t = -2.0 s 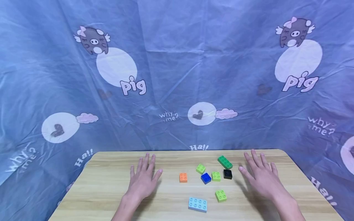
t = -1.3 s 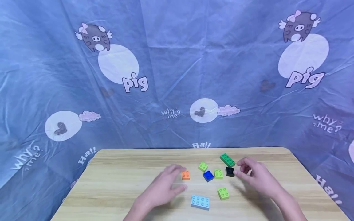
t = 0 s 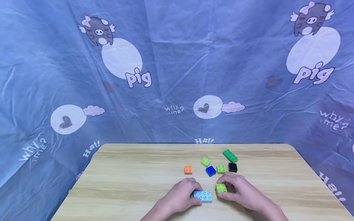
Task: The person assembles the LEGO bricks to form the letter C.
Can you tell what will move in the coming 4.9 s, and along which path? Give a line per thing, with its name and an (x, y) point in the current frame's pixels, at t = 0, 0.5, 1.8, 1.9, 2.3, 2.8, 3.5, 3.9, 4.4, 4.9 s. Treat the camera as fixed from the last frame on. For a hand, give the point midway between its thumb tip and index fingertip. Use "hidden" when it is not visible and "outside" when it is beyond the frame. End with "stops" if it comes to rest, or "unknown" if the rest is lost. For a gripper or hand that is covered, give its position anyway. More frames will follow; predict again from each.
light blue long LEGO brick: (203, 196) (203, 196) (202, 196) (202, 196) (202, 196) (201, 196) (202, 196) (204, 191) (210, 187) (210, 187)
lime green square LEGO brick: (221, 189) (215, 191) (212, 193) (212, 194) (212, 194) (212, 193) (212, 194) (214, 190) (220, 186) (220, 186)
orange square LEGO brick: (188, 169) (188, 169) (188, 169) (188, 169) (188, 169) (188, 169) (188, 171) (196, 177) (200, 184) (200, 185)
left hand: (207, 201) (206, 201) (207, 201) (206, 201) (205, 194) (191, 167) (192, 173) (200, 179) (205, 188) (206, 188)
right hand: (222, 193) (214, 194) (210, 198) (210, 198) (210, 199) (208, 199) (209, 199) (212, 195) (218, 191) (217, 191)

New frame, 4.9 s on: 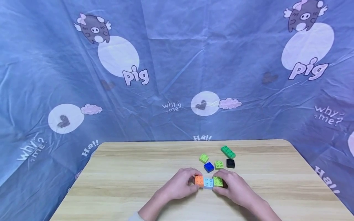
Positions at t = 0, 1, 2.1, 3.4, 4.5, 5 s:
lime green square LEGO brick: (204, 158) (204, 158) (204, 158) (204, 158) (197, 159) (197, 167)
left hand: (204, 184) (206, 187) (205, 187) (205, 155) (203, 161) (205, 169)

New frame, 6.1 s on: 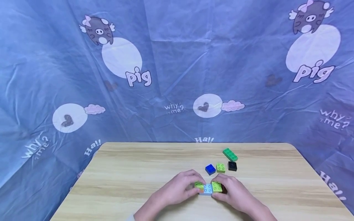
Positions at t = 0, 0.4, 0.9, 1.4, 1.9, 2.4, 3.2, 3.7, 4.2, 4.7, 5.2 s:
left hand: (207, 191) (208, 191) (208, 190) (209, 190) (209, 191) (210, 191) (210, 190) (210, 171) (216, 164) (219, 166) (213, 165)

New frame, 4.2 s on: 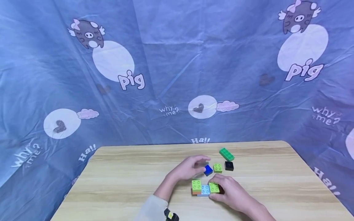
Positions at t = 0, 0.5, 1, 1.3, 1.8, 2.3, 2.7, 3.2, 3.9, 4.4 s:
dark blue square LEGO brick: (208, 170) (209, 170) (204, 167) (204, 167) (200, 166) (201, 177) (197, 183) stops
left hand: (212, 166) (216, 167) (210, 166) (209, 169) (207, 167) (209, 178) (205, 186) (204, 184) stops

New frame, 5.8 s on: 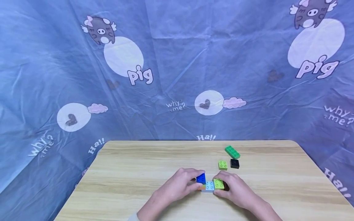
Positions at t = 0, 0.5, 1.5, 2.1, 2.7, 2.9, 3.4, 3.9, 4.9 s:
light blue long LEGO brick: (210, 187) (210, 186) (210, 186) (211, 186) (213, 189) (217, 192) (224, 193) (223, 193) (221, 191)
lime green square LEGO brick: (218, 184) (219, 183) (220, 184) (219, 183) (221, 186) (225, 187) (232, 189) stops
orange square LEGO brick: (203, 188) (204, 188) (204, 188) (204, 189) (204, 192) (209, 195) (216, 197) (215, 197) (212, 195)
lime green square LEGO brick: (204, 185) (204, 185) (205, 185) (205, 185) (204, 189) (209, 193) (216, 195) (215, 195) (212, 192)
dark blue square LEGO brick: (201, 179) (202, 178) (202, 178) (202, 179) (204, 181) (208, 186) (215, 188) (214, 188) (212, 185)
lime green square LEGO brick: (222, 165) (222, 165) (222, 165) (222, 165) (222, 165) (222, 165) (222, 165) (219, 166) (213, 172)
left hand: (209, 181) (210, 180) (209, 180) (210, 181) (205, 166) (208, 161) (225, 164) (223, 169) (219, 172)
right hand: (216, 189) (216, 189) (216, 189) (216, 190) (219, 192) (223, 195) (231, 197) (230, 197) (229, 195)

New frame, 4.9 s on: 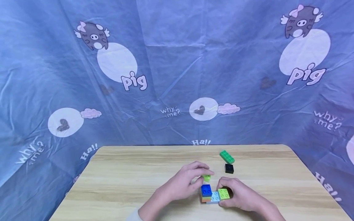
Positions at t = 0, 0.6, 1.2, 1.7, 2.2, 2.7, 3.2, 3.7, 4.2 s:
dark blue square LEGO brick: (206, 190) (208, 193) (209, 193) (209, 194) (208, 194) (209, 194) stops
lime green square LEGO brick: (206, 178) (207, 184) (205, 186) (205, 187) (204, 186) (205, 187) (206, 188) stops
left hand: (212, 177) (214, 188) (213, 189) (213, 190) (213, 189) (213, 191) (213, 193) (211, 196) (214, 196)

